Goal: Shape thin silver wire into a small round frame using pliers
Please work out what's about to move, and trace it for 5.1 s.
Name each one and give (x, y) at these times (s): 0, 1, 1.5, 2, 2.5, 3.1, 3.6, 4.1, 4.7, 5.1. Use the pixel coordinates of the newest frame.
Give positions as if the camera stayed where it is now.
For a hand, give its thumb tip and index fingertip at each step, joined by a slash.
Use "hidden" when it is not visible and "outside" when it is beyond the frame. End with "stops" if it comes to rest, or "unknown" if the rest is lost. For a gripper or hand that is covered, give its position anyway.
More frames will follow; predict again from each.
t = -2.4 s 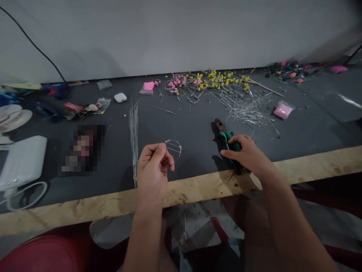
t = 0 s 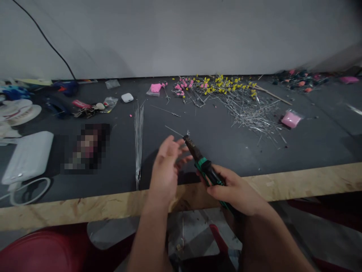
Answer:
round silver wire frame: (186, 138) (179, 140) (166, 138) (191, 150) (203, 149) (205, 155) (203, 152) (202, 152) stops
green and black pliers: (207, 170) (209, 175) (220, 167) (232, 149) (233, 146) stops
left hand: (174, 142)/(176, 138) (175, 142)/(173, 139) (164, 141)/(162, 141) (188, 151)/(185, 150) (199, 154)/(191, 147) (195, 151)/(195, 148) (193, 151)/(195, 150) (191, 150)/(194, 151) (191, 150)/(191, 150) (190, 150)/(189, 150)
right hand: (209, 191)/(209, 186) (216, 197)/(213, 190) (222, 180)/(211, 172) (233, 152)/(232, 146) (209, 159)/(206, 160) (211, 155)/(209, 160) (211, 151)/(208, 154) (211, 152)/(208, 153) (210, 152)/(207, 154) (207, 151)/(205, 152)

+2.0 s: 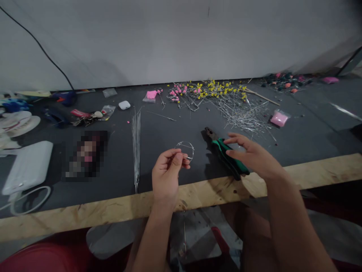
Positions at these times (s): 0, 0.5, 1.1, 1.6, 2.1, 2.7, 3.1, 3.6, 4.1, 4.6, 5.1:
round silver wire frame: (184, 152) (196, 151) (198, 156) (196, 153) (195, 153) (194, 153) (193, 153) (191, 152) (193, 152) (193, 152) (182, 155)
left hand: (182, 154)/(179, 153) (192, 155)/(184, 149) (188, 153)/(189, 150) (186, 153)/(188, 152) (184, 152)/(187, 153) (184, 152)/(185, 152) (184, 152)/(183, 152) (184, 150)/(182, 151) (185, 149)/(184, 151) (185, 149)/(184, 151) (175, 150)/(174, 155)
right hand: (225, 152)/(224, 147) (201, 159)/(199, 161) (203, 156)/(202, 160) (203, 153)/(201, 155) (203, 153)/(201, 154) (202, 153)/(200, 155) (200, 152)/(198, 154) (198, 152)/(196, 154) (200, 153)/(198, 153) (199, 154)/(198, 155) (226, 149)/(228, 145)

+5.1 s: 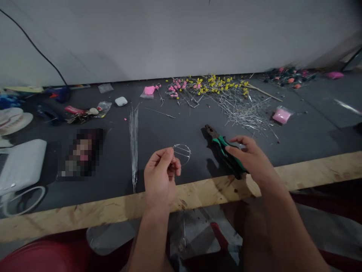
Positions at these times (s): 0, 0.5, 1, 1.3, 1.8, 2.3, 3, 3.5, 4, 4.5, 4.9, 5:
round silver wire frame: (182, 154) (177, 150) (169, 144) (169, 146) (163, 147) (162, 147) (164, 147) (174, 137) (178, 134) (172, 127) stops
green and black pliers: (223, 147) (223, 149) (208, 168) (203, 173) (198, 175) (196, 174) (198, 175) (199, 166) (199, 164) (193, 157) (196, 158) (197, 159)
left hand: (174, 149)/(172, 154) (170, 144)/(169, 150) (162, 140)/(159, 146) (160, 142)/(159, 149) (155, 143)/(154, 150) (154, 143)/(154, 151) (157, 144)/(156, 151) (158, 139)/(166, 141) (182, 147)/(188, 148) (208, 160)/(199, 154) (212, 157)/(200, 151) (214, 157)/(201, 152)
right hand: (227, 148)/(229, 143) (224, 160)/(224, 149) (214, 186)/(204, 174) (210, 195)/(196, 181) (207, 196)/(201, 192) (204, 194)/(201, 191) (209, 197)/(195, 186) (207, 191)/(199, 183) (203, 186)/(199, 179) (196, 181)/(194, 159) (196, 180)/(188, 170) (197, 181)/(190, 172)

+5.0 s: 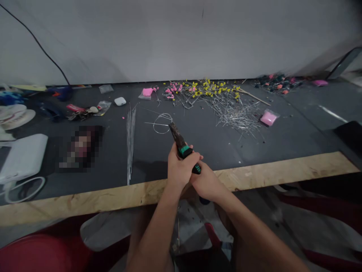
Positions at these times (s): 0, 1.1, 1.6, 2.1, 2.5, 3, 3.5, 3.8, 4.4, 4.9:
round silver wire frame: (162, 124) (165, 138) (162, 142) (175, 149) (185, 149) (193, 149) (191, 147) (186, 143) (187, 145) (187, 147)
green and black pliers: (186, 153) (200, 162) (221, 142) (213, 143) stops
left hand: (199, 151)/(189, 147) (169, 139)/(166, 142) (167, 145)/(164, 147) (180, 156)/(175, 157) (191, 157)/(186, 156) (191, 156)/(187, 148) (186, 147)/(183, 144) (181, 144)/(177, 143) (185, 145)/(181, 136) (181, 146)/(183, 137)
right hand: (185, 174)/(179, 166) (202, 180)/(196, 170) (220, 155)/(216, 150) (204, 152)/(201, 145) (192, 156)/(190, 156) (197, 148)/(196, 153) (194, 146)/(193, 149) (191, 146)/(190, 143) (193, 144)/(192, 145) (193, 146)/(191, 147)

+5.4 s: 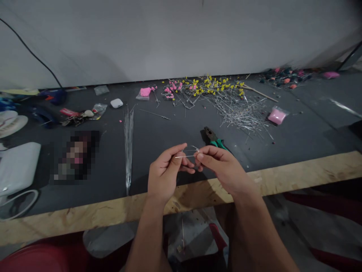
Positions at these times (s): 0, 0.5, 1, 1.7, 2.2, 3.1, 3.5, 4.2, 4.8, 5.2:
round silver wire frame: (190, 156) (193, 152) (194, 153) (195, 156) (198, 157) (192, 155) (192, 154) (192, 155) (194, 157) (196, 156)
left hand: (183, 154)/(186, 146) (184, 154)/(183, 146) (185, 153)/(183, 153) (187, 159)/(185, 156) (189, 162)/(184, 148) (186, 155)/(185, 150) (187, 155)/(186, 151) (188, 156)/(186, 154) (190, 159)/(188, 157) (191, 159)/(189, 156)
right hand: (197, 156)/(195, 158) (199, 152)/(197, 155) (199, 151)/(199, 152) (201, 152)/(201, 154) (203, 154)/(203, 155) (196, 154)/(196, 155) (196, 154)/(195, 154) (196, 156)/(195, 156) (199, 156)/(198, 156) (201, 155)/(199, 155)

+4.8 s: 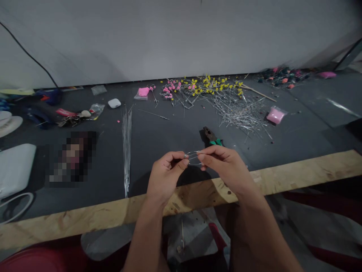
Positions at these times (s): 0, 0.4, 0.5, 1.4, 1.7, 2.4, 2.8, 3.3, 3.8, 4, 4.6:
round silver wire frame: (193, 158) (196, 157) (196, 157) (194, 156) (194, 156) (193, 154) (188, 154) (185, 158) (184, 161) (182, 161) (179, 160)
left hand: (189, 160)/(187, 157) (190, 160)/(189, 156) (191, 160)/(188, 156) (189, 157)/(183, 149) (190, 159)/(183, 149) (185, 157)/(187, 156) (183, 154)/(182, 153) (183, 155)/(182, 158) (182, 161)/(181, 162) (180, 161)/(179, 161) (178, 159)/(176, 155)
right hand: (198, 157)/(197, 157) (200, 156)/(199, 156) (200, 156)/(199, 156) (199, 155)/(198, 156) (199, 153)/(199, 155) (199, 153)/(199, 153) (193, 155)/(193, 154) (189, 159)/(187, 158) (188, 162)/(186, 160) (186, 162)/(183, 160) (182, 163)/(179, 162)

